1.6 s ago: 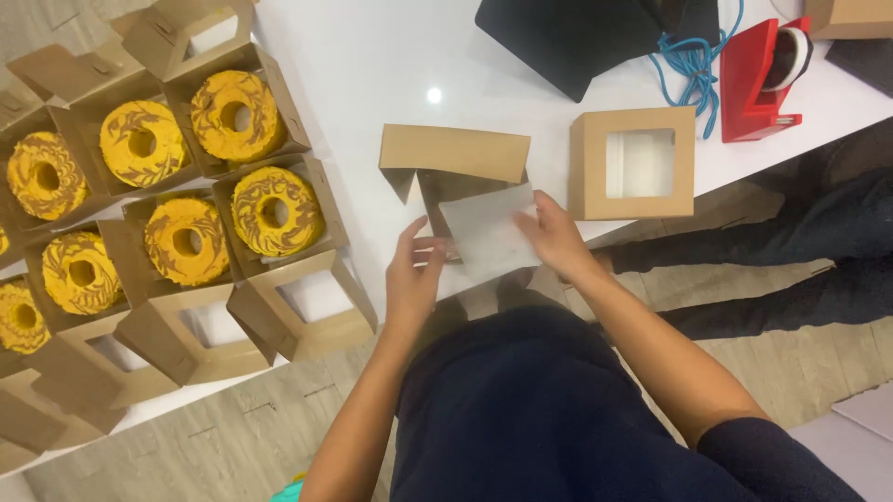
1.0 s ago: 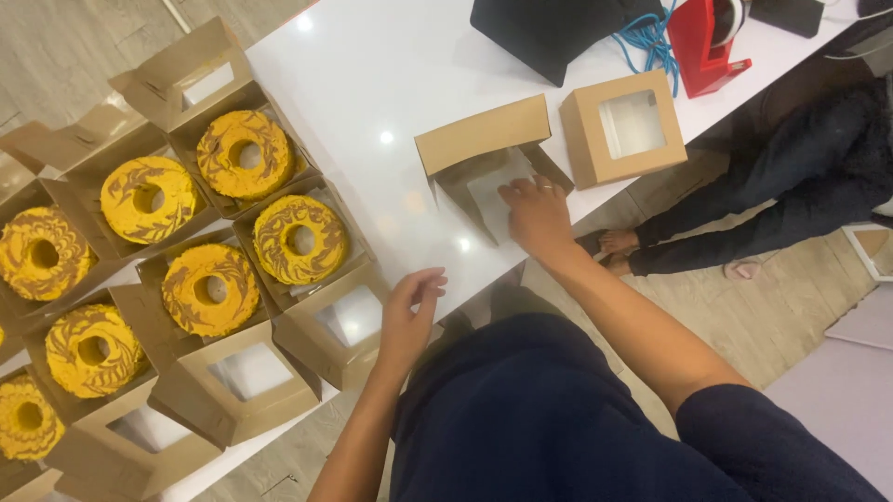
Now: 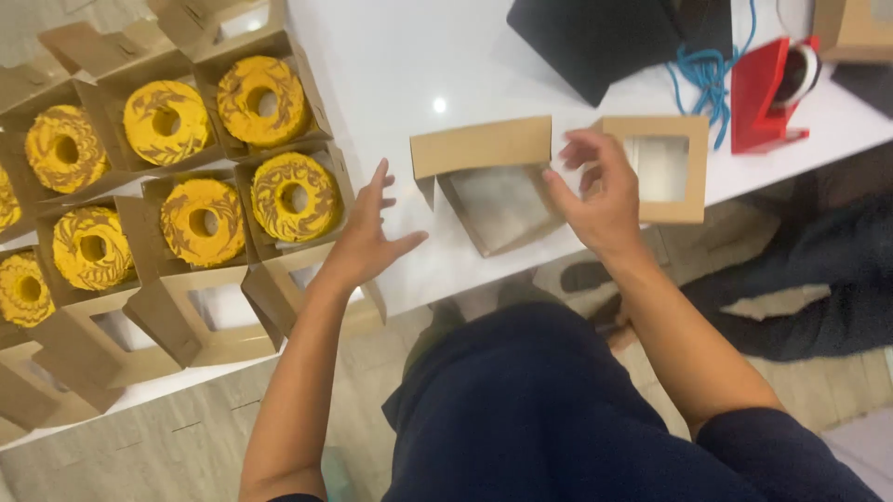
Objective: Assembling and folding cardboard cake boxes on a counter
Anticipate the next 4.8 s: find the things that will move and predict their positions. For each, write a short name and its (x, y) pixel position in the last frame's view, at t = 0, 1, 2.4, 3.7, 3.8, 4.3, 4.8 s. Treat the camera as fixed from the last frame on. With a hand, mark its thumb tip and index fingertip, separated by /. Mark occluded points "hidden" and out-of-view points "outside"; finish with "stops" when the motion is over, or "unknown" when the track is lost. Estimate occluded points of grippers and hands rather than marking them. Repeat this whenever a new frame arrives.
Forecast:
brown cardboard cake box with window: (488, 184) (479, 258) (481, 252) (475, 217) (472, 221) (475, 198) (469, 225)
white paper liner sheet: (500, 204) (482, 282) (502, 250) (473, 225) (473, 225) (472, 205) (467, 228)
left hand: (423, 235)/(386, 170) (397, 241)/(415, 206) (432, 327)/(412, 261) (441, 219)/(427, 202) (443, 218)/(427, 205) (458, 164)/(433, 144) (447, 180)/(438, 162)
right hand: (540, 180)/(555, 138) (529, 240)/(510, 192) (523, 297)/(535, 271) (499, 240)/(520, 229) (500, 236)/(517, 234) (521, 163)/(537, 168) (515, 178)/(528, 183)

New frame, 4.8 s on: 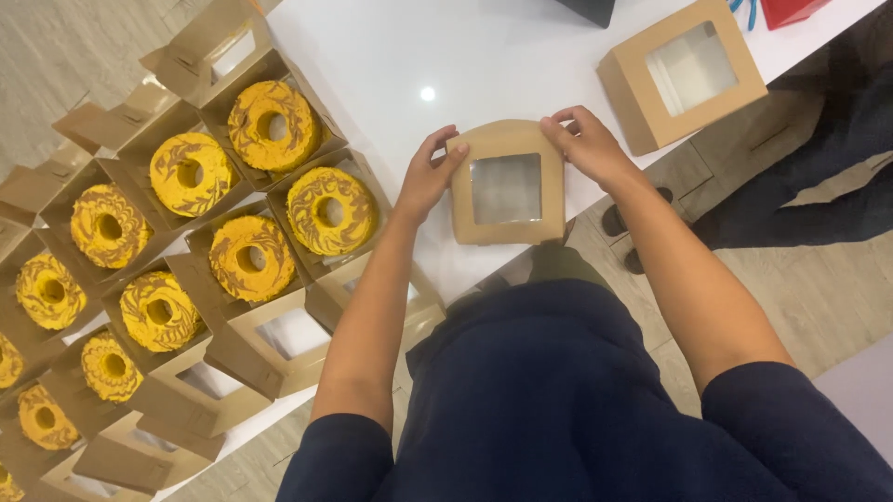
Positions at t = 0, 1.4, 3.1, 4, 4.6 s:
brown cardboard cake box with window: (507, 184) (532, 184) (490, 133) hidden hidden
brown cardboard cake box with window: hidden (672, 286) (731, 122) hidden hidden
white paper liner sheet: (505, 188) (531, 192) (491, 134) hidden hidden
left hand: (474, 142)/(457, 130) (488, 142)/(457, 104) (482, 170)/(456, 189) (435, 200)/(387, 169) (373, 227)/(340, 172)
right hand: (543, 119)/(555, 123) (605, 129)/(607, 94) outside (506, 109)/(521, 99) (548, 133)/(548, 47)

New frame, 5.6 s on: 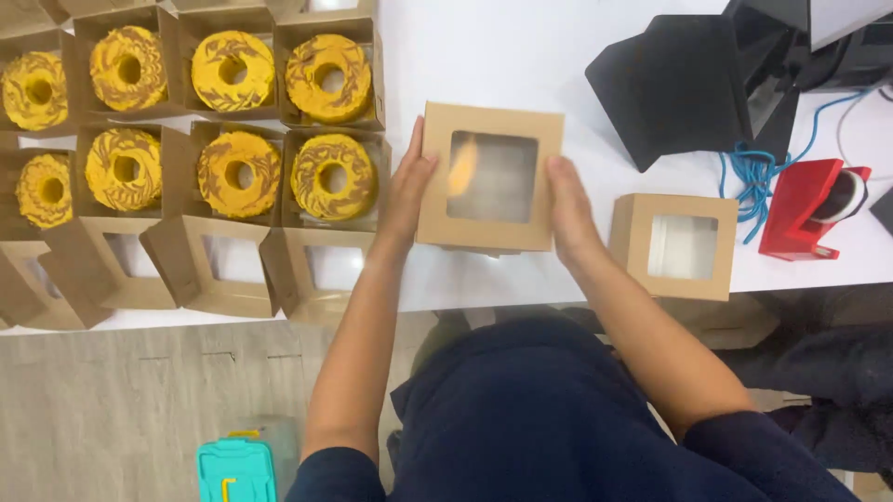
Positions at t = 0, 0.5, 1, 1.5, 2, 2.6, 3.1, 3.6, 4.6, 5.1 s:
brown cardboard cake box with window: (481, 252) (481, 252) (464, 150) (445, 153) (479, 190) (551, 260) (714, 350) (582, 363) (327, 406) (249, 471)
brown cardboard cake box with window: (490, 177) (575, 175) (547, 242) (556, 245) stops
white paper liner sheet: hidden (475, 183) (454, 153) (451, 151) hidden hidden hidden hidden hidden hidden
left hand: (435, 153)/(419, 117) (440, 210)/(419, 183) (424, 188)/(389, 150) (430, 187)/(403, 184) (374, 218)/(375, 142) (397, 318)/(457, 195) (559, 451)/(581, 286) (488, 413)/(488, 325) (234, 385)/(258, 328) (175, 423)/(220, 359)
right hand: (553, 144)/(560, 150) (647, 155)/(644, 141) (601, 245)/(625, 198) (492, 131)/(506, 121) (560, 211)/(553, 167) (619, 297)/(668, 215) (769, 406)/(839, 334) (635, 378)/(651, 311) (423, 409)/(426, 371) (260, 422)/(225, 425)

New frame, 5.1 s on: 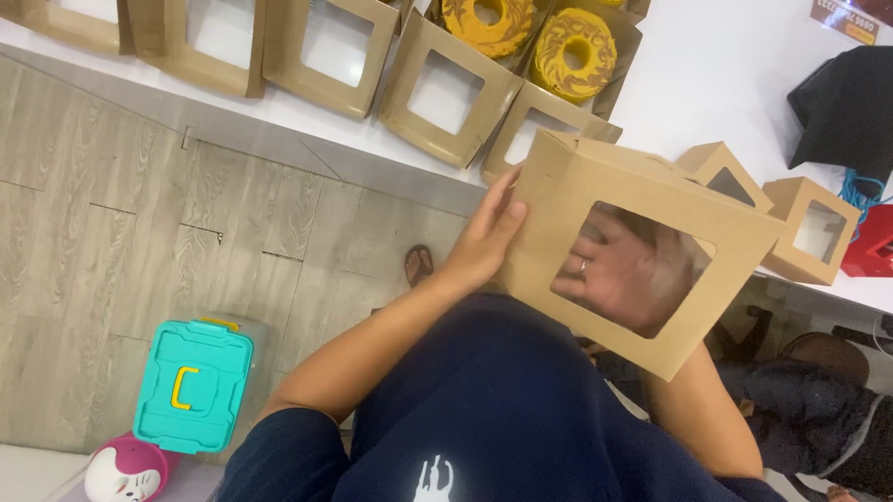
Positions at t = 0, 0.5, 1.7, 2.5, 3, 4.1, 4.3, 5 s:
brown cardboard cake box with window: (631, 254) (667, 296) (756, 225) (730, 200) (757, 193) (716, 180) (705, 178) (730, 149)
white paper liner sheet: hidden hidden (792, 229) (764, 169) hidden (747, 162) (737, 162) (699, 198)
left hand: (523, 193)/(521, 160) (607, 228)/(593, 167) (751, 210)/(752, 161) (688, 175)/(695, 139) (640, 182)/(651, 141) (651, 172)/(658, 97) (662, 146)/(663, 84) (630, 155)/(616, 77)
right hand: (658, 209)/(588, 209) (625, 276)/(595, 269) (725, 334)/(735, 262) (714, 282)/(741, 250) (760, 261)/(815, 260) (721, 248)/(761, 221) (722, 248)/(783, 219) (759, 262)/(796, 248)

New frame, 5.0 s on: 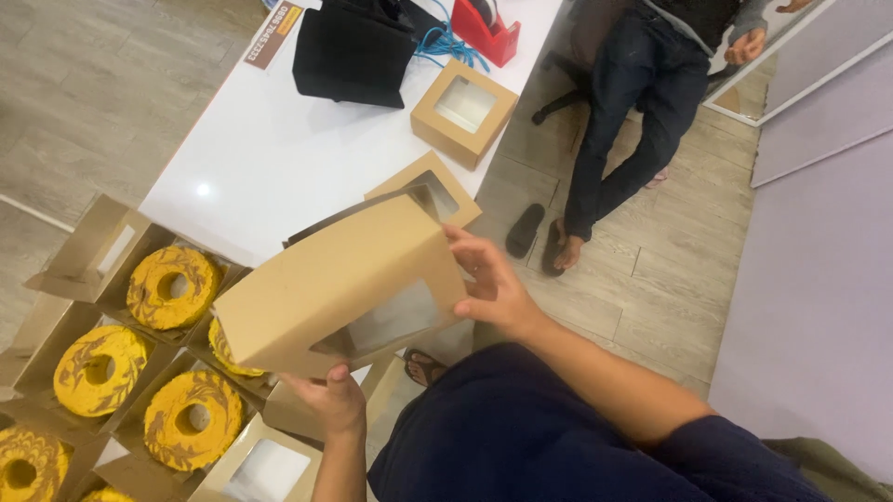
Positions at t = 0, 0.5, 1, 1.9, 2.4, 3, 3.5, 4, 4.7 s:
brown cardboard cake box with window: (349, 286) (403, 231) (427, 179) (453, 334) outside (432, 404) (416, 159) (362, 132) (423, 179)
white paper liner sheet: (391, 317) (407, 247) (428, 206) (466, 348) (465, 501) (438, 405) (419, 159) (364, 130) (426, 179)
left hand: (339, 374)/(268, 344) (369, 301)/(327, 278) (390, 221)/(348, 221) (376, 368)/(332, 353) outside (467, 440)/(385, 451) (384, 194)/(351, 196) (421, 192)/(312, 185) (413, 225)/(386, 213)
right hand: (454, 309)/(450, 254) (473, 234)/(467, 204) (493, 185)/(468, 150) (487, 282)/(452, 244) (432, 430)/(413, 418) (462, 360)/(441, 314) (447, 114)/(433, 106) (386, 85)/(373, 89) (443, 148)/(455, 148)

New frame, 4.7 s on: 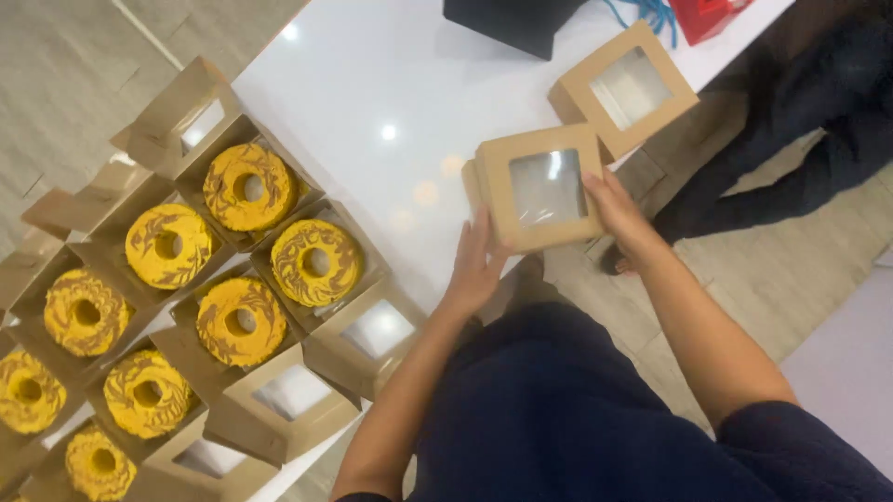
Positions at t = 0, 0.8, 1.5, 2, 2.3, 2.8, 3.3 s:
brown cardboard cake box with window: (541, 187) (454, 217) outside (623, 32) (470, 179) (444, 193) (464, 214)
brown cardboard cake box with window: (472, 188) (469, 194) (467, 197) (460, 212) (464, 228) (471, 254) (424, 132)
white paper liner sheet: (546, 188) (454, 222) outside (641, 27) (472, 181) (445, 194) (466, 219)
left hand: (512, 238)/(485, 205) (438, 278)/(410, 270) (466, 224)/(429, 235) (443, 242)/(425, 252) (416, 230)/(418, 233) (401, 247)/(414, 232) (396, 251)/(426, 237)
right hand: (582, 165)/(591, 158) (501, 193)/(482, 169) outside outside (516, 150)/(500, 133) (504, 145)/(472, 128) (555, 171)/(539, 154)

